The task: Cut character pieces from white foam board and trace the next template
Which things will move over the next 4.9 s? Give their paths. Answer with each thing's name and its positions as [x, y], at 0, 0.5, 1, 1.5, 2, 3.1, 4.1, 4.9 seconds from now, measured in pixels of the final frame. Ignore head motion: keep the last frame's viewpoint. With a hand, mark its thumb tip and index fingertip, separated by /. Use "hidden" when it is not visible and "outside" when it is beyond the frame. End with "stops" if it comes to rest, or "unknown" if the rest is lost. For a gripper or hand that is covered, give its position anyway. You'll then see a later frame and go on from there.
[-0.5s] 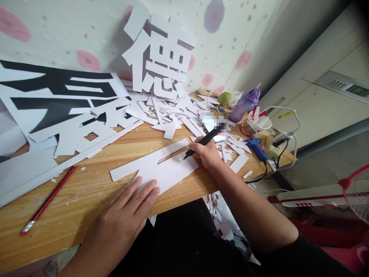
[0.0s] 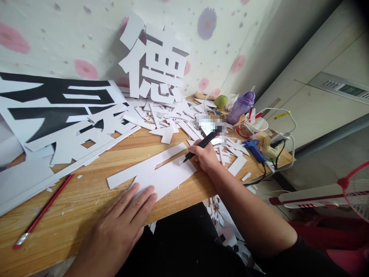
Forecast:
black utility knife: hidden hidden [220, 166] [212, 169] [211, 171] [214, 179] [211, 171] [214, 176]
left hand: [141, 218]/[159, 196] [140, 218]/[158, 197] [179, 206]/[180, 179] [183, 208]/[183, 177] [182, 208]/[183, 178] [180, 205]/[184, 177] stops

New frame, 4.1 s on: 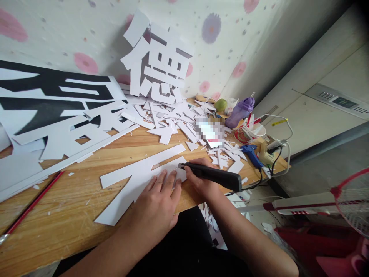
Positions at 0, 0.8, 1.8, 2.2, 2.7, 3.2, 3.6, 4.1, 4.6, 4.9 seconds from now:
black utility knife: [209, 174] [212, 179] [175, 157] [174, 158] [172, 156] [175, 156] [176, 155] [180, 154] [184, 153] [191, 152]
left hand: [174, 208]/[179, 181] [174, 208]/[180, 181] [141, 218]/[148, 196] [137, 219]/[147, 197] stops
right hand: [186, 167]/[189, 165] [189, 172]/[191, 172] [158, 160]/[166, 164] [156, 163]/[164, 165] [150, 168]/[160, 168] [154, 168]/[163, 167] [156, 166]/[164, 165] [161, 164]/[169, 164] [165, 163]/[173, 162] [172, 159]/[179, 159]

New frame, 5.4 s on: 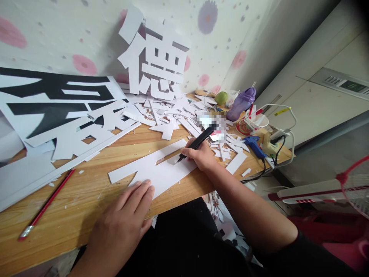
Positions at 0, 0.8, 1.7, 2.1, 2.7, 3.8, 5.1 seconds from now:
black utility knife: [197, 142] [202, 140] [179, 152] [177, 152] [178, 150] [200, 143] [188, 185]
right hand: [181, 151]/[186, 150] [186, 147]/[191, 146] [159, 161]/[167, 163] [158, 161]/[166, 163] [158, 162]/[166, 162] [186, 147]/[191, 148] [161, 181]/[166, 176]

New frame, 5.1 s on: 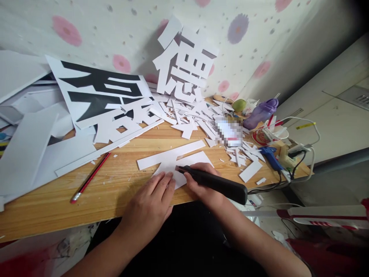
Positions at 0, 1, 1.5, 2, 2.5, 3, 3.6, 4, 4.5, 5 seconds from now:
black utility knife: [210, 181] [206, 193] [224, 165] [219, 158] [206, 156] [205, 156] [205, 156] [207, 155] [209, 154] [215, 152]
right hand: [185, 173]/[190, 169] [180, 183]/[186, 183] [207, 165]/[210, 160] [200, 158]/[201, 161] [187, 160]/[189, 162] [186, 161]/[191, 164] [186, 163]/[191, 164] [188, 162]/[194, 164] [191, 161]/[196, 163] [199, 157]/[202, 159]

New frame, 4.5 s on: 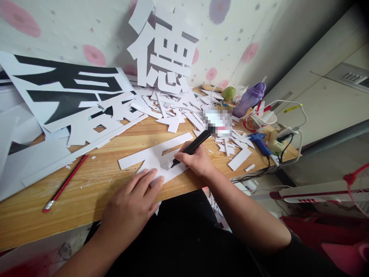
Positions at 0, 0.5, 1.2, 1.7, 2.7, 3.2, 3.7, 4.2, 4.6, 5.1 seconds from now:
black utility knife: [192, 147] [199, 144] [206, 141] [210, 137] [206, 159] [195, 170] [191, 171] [191, 191] [229, 151] [218, 157]
left hand: [150, 194]/[162, 179] [151, 195]/[161, 179] [151, 194]/[163, 178] [151, 194]/[161, 177] [152, 195]/[161, 179] [152, 194]/[160, 178] [153, 194]/[160, 179] [151, 195]/[161, 178] [152, 195]/[160, 180] [187, 190]/[187, 164]
right hand: [173, 155]/[180, 157] [182, 151]/[187, 152] [191, 146]/[195, 147] [195, 144]/[199, 145] [178, 160]/[190, 164] [166, 166]/[172, 162] [163, 167]/[170, 164] [163, 176]/[171, 181] [204, 144]/[208, 143] [194, 152]/[197, 149]

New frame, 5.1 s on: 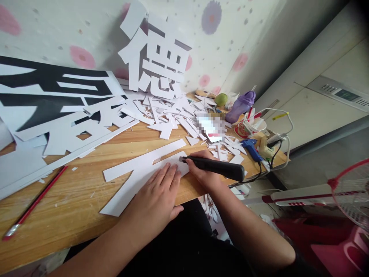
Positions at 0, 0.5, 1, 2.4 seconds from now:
black utility knife: [211, 166] [211, 166] [214, 172] [203, 157]
slotted white foam board piece: [145, 170] [145, 170] [145, 170] [111, 173]
left hand: [180, 202]/[179, 174] [178, 199]/[180, 173] [178, 198]/[180, 173] [114, 200]/[103, 181]
right hand: [186, 160]/[189, 157] [187, 159]/[189, 159] [188, 164]/[191, 165] [206, 148]/[196, 141]

